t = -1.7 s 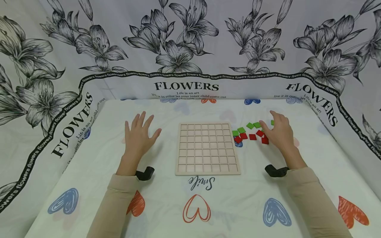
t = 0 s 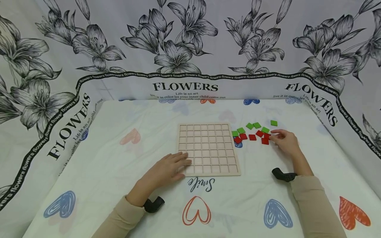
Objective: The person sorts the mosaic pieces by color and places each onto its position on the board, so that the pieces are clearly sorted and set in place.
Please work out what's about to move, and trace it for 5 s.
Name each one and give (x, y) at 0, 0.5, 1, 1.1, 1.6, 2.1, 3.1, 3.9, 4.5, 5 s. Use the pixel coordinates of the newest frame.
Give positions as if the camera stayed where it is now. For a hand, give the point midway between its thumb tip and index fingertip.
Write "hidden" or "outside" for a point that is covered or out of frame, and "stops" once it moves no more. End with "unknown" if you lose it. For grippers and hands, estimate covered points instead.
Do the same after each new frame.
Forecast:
red square mosaic tile: (267, 136) (267, 136) (268, 138) (268, 138) (260, 138) (251, 142) (234, 141) (219, 138) (210, 136) (202, 135)
right hand: (268, 134) (267, 137) (269, 139) (268, 139) (260, 141) (251, 144) (233, 143) (218, 140) (209, 137) (201, 137)

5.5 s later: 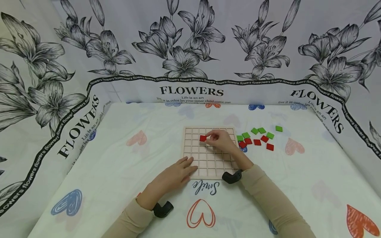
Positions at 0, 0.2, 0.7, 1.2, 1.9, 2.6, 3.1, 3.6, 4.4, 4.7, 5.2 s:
red square mosaic tile: (203, 138) (201, 139) (196, 137) (192, 134) (189, 136) stops
right hand: (202, 140) (200, 140) (194, 137) (190, 135) (187, 136) (186, 136) (188, 136) (192, 139) (204, 147) (210, 148) (217, 147)

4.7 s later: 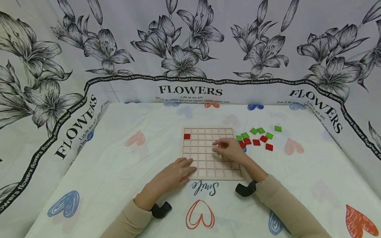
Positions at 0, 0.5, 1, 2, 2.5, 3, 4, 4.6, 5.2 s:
right hand: (209, 148) (216, 147) (224, 148) (237, 148) (239, 146) (240, 147) (243, 151) (242, 150) (237, 149)

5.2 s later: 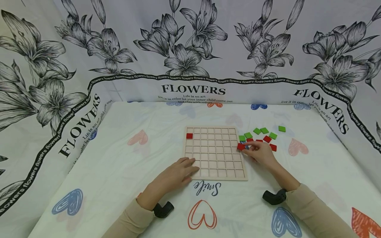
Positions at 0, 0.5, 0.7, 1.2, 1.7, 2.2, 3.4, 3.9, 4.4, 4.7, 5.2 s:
red square mosaic tile: (241, 147) (235, 145) (232, 145) (226, 144) (222, 142) (217, 141) (205, 139) (201, 137) (200, 137) stops
right hand: (240, 149) (234, 147) (231, 146) (226, 145) (221, 144) (216, 143) (203, 140) (199, 138) (197, 137) stops

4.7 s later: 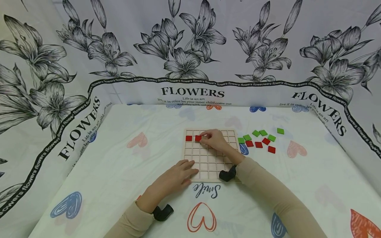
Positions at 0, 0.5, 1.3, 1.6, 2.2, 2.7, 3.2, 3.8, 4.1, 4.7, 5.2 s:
right hand: (196, 138) (194, 138) (193, 138) (193, 138) (194, 138) (198, 140) (201, 141) (205, 143) (209, 143) (218, 144) (227, 146)

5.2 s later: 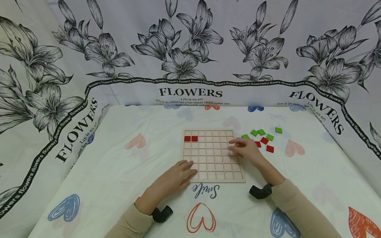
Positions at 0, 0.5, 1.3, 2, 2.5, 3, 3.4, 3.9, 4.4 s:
right hand: (226, 146) (235, 147) (250, 147) (261, 147) (268, 148) (268, 149) (268, 150) (269, 150) (266, 149)

